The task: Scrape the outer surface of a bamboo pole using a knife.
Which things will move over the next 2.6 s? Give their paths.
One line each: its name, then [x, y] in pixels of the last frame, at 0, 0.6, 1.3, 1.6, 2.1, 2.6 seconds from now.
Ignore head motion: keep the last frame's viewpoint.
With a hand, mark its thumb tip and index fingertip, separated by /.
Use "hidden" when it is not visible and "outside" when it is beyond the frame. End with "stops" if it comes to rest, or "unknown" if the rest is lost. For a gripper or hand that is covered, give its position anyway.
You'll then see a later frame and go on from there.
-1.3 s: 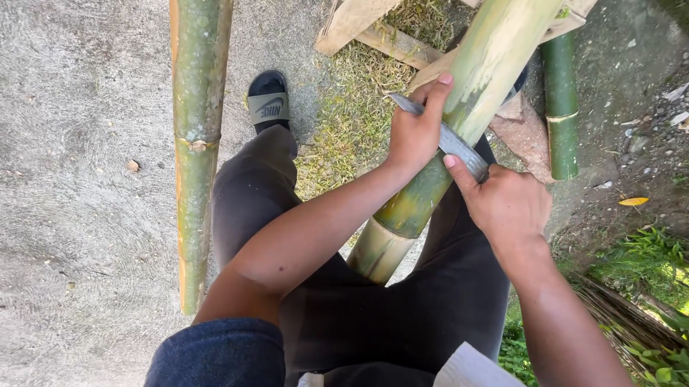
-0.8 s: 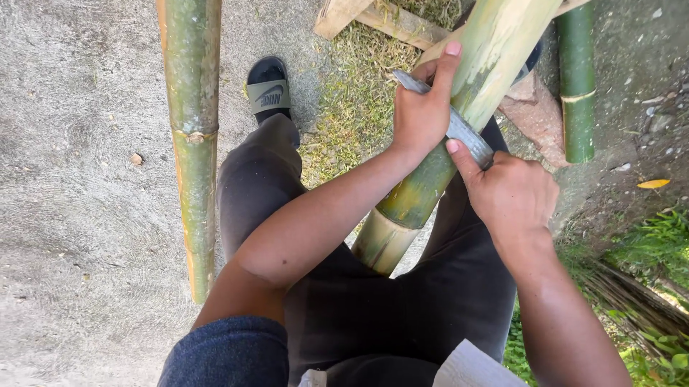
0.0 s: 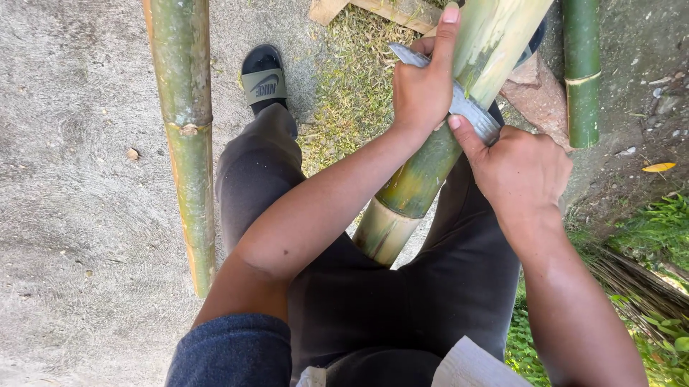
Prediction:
steel knife with wide gray blade: [475, 115] [478, 113] [486, 94] [481, 115] [510, 60] [499, 75]
left hand: [453, 19]/[457, 61] [451, 11]/[460, 53] [456, 4]/[458, 51] [461, 12]/[464, 44] outside/[465, 29] outside/[467, 29]
right hand: [456, 127]/[505, 155] [459, 125]/[505, 151] [467, 106]/[522, 133] [462, 129]/[509, 156] [482, 73]/[539, 104] [478, 91]/[532, 118]

